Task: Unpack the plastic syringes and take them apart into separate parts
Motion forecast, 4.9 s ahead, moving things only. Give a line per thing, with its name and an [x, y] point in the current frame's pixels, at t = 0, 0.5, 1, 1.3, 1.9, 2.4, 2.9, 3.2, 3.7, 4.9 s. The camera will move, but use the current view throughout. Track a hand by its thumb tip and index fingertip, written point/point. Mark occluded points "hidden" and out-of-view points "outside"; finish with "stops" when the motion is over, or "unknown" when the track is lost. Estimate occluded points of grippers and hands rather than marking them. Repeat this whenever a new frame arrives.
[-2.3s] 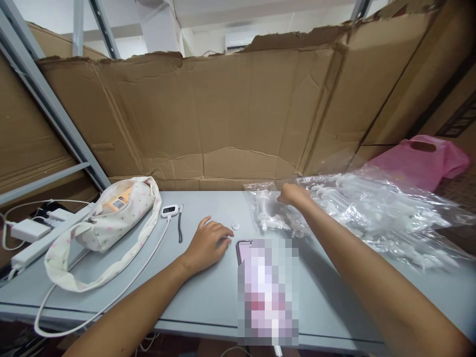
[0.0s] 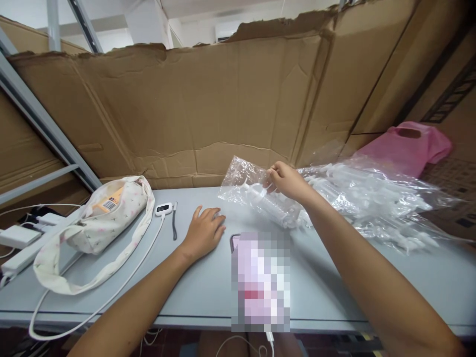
clear plastic bag: [257, 193] [251, 202] [251, 202] [241, 191] [256, 186] [264, 190] [273, 186] [276, 185] [272, 187] [284, 184]
clear syringe barrel: [269, 206] [265, 215] [262, 214] [254, 201] [272, 193] [283, 193] [294, 192] stops
white syringe plunger with cap: [251, 190] [245, 202] [241, 203] [233, 195] [251, 194] [261, 195] [273, 192] [272, 192] [268, 193] [269, 197]
left hand: [223, 227]/[227, 221] [223, 210]/[214, 194] [231, 196]/[233, 195] [217, 191]/[221, 190] [232, 198]/[236, 194] [244, 221]/[247, 215] [225, 206]/[223, 208] [240, 221]/[247, 213] [233, 208]/[234, 198] [266, 207]/[266, 199]
right hand: [270, 171]/[269, 175] [258, 179]/[261, 183] [256, 180]/[259, 184] [266, 174]/[269, 164] [269, 195]/[265, 200] [275, 195]/[276, 198] [286, 188]/[286, 192] stops

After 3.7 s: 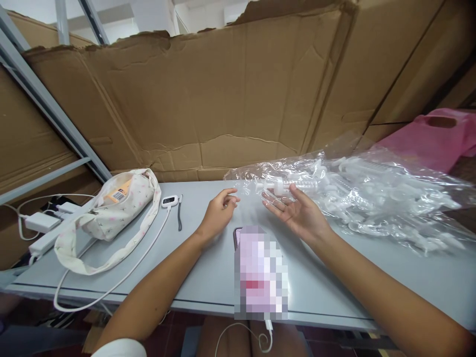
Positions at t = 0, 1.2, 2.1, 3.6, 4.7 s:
clear plastic bag: [277, 180] [290, 177] [285, 178] [264, 156] [254, 226]
clear syringe barrel: [296, 185] [299, 183] [228, 190] [222, 198] [222, 202]
white syringe plunger with cap: [272, 186] [274, 190] [210, 199] hidden hidden
left hand: [236, 201]/[238, 191] [270, 201]/[271, 192] [210, 201]/[210, 198] [232, 229]/[235, 219] [220, 176]/[225, 177]
right hand: [289, 184]/[289, 189] [290, 184]/[291, 190] [291, 184]/[294, 185] [262, 180]/[256, 162] [259, 215]/[246, 210]

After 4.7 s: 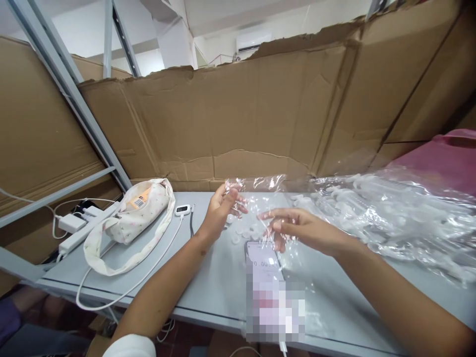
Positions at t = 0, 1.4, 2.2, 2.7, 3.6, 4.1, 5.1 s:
clear plastic bag: [268, 238] [249, 191] [262, 183] [231, 166] [220, 208] [218, 213] [215, 204]
clear syringe barrel: [239, 213] [239, 213] [239, 213] [239, 213] [246, 203] [273, 198] [271, 219]
white syringe plunger with cap: hidden hidden hidden [221, 222] [254, 194] [304, 189] [299, 207]
white syringe nozzle: hidden hidden hidden hidden hidden [254, 205] [246, 227]
left hand: [236, 188]/[239, 189] [235, 200]/[235, 193] [249, 215]/[246, 197] [215, 196]/[218, 181] [204, 213]/[206, 209] [216, 211]/[213, 201] [254, 229]/[241, 239]
right hand: [273, 227]/[259, 222] [270, 221]/[266, 215] [269, 216]/[268, 199] [261, 199]/[255, 188] [259, 201]/[250, 190] [280, 202]/[284, 193] [284, 216]/[276, 208]

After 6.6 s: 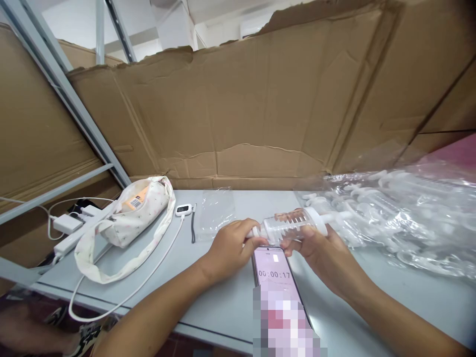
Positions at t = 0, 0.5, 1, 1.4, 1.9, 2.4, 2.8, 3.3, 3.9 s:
clear syringe barrel: [287, 225] [290, 222] [289, 223] [288, 223] [293, 221] [290, 222] [288, 222] [285, 223] [275, 244]
white syringe plunger with cap: [324, 219] [330, 220] [329, 224] [330, 224] [339, 222] [333, 221] [330, 221] [323, 220] [314, 239]
white syringe nozzle: [258, 231] [253, 223] [249, 221] [251, 225] [247, 235] [249, 239] [250, 235] hidden hidden
left hand: [266, 237]/[261, 237] [264, 232]/[256, 219] [261, 228]/[253, 216] [251, 213]/[247, 237] [254, 239]/[244, 236] [245, 247]/[244, 239] [247, 242]/[247, 233] [255, 229]/[251, 216] [282, 261]/[273, 233]
right hand: [301, 224]/[291, 220] [300, 227]/[294, 212] [298, 229]/[292, 212] [299, 230]/[291, 214] [302, 226]/[299, 209] [298, 225]/[296, 211] [297, 225]/[295, 211] [295, 226]/[290, 212] [309, 235]/[276, 210]

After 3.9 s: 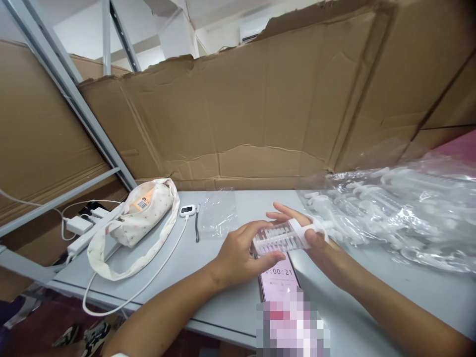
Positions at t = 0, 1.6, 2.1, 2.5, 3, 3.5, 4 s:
clear syringe barrel: [274, 239] [243, 177] [245, 182] stops
white syringe plunger with cap: [309, 232] [266, 178] [269, 170] [271, 169] [274, 175] [277, 171] [280, 178]
clear plastic bag: hidden hidden hidden [334, 203] [338, 204] [336, 202] [354, 242]
plastic syringe with white plunger: hidden hidden hidden hidden hidden [328, 211] [347, 251]
small white nozzle tips: hidden hidden hidden hidden hidden [339, 238] [394, 295]
left hand: [282, 256]/[273, 230] [250, 180]/[243, 168] [264, 165]/[273, 158] [271, 154]/[274, 152] [277, 167]/[276, 163] [284, 171]/[283, 161] [295, 195]/[304, 200]
right hand: [306, 230]/[276, 208] [259, 183]/[262, 180] [262, 179]/[266, 182] [286, 179]/[288, 179] [331, 189]/[339, 189] [330, 181]/[337, 186] [340, 212]/[349, 210]

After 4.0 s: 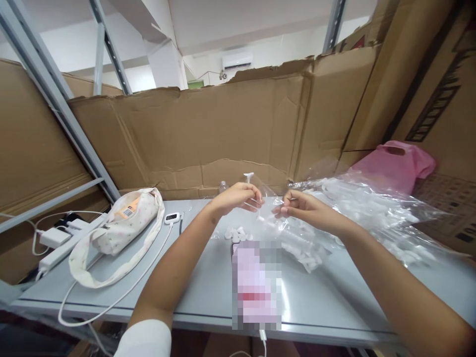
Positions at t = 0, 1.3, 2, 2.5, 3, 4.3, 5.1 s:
clear plastic bag: [286, 226] [274, 229] [254, 194] [271, 190] [269, 186] [289, 164] [240, 265]
plastic syringe with white plunger: [286, 234] [277, 241] [254, 203] [226, 221] [208, 215] [181, 226] [181, 226]
small white nozzle tips: [309, 258] hidden [278, 190] [285, 192] [283, 189] [232, 218] [232, 218]
left hand: [256, 198]/[260, 201] [256, 230]/[268, 229] [238, 213]/[237, 186] [209, 218]/[210, 219] [194, 211]/[195, 209] [222, 219]/[222, 205] [225, 216]/[221, 221]
right hand: [280, 207]/[288, 207] [268, 213]/[262, 208] [285, 191]/[283, 190] [288, 192]/[291, 192] [292, 185]/[289, 185] [322, 150]/[325, 153] [249, 215]/[253, 224]

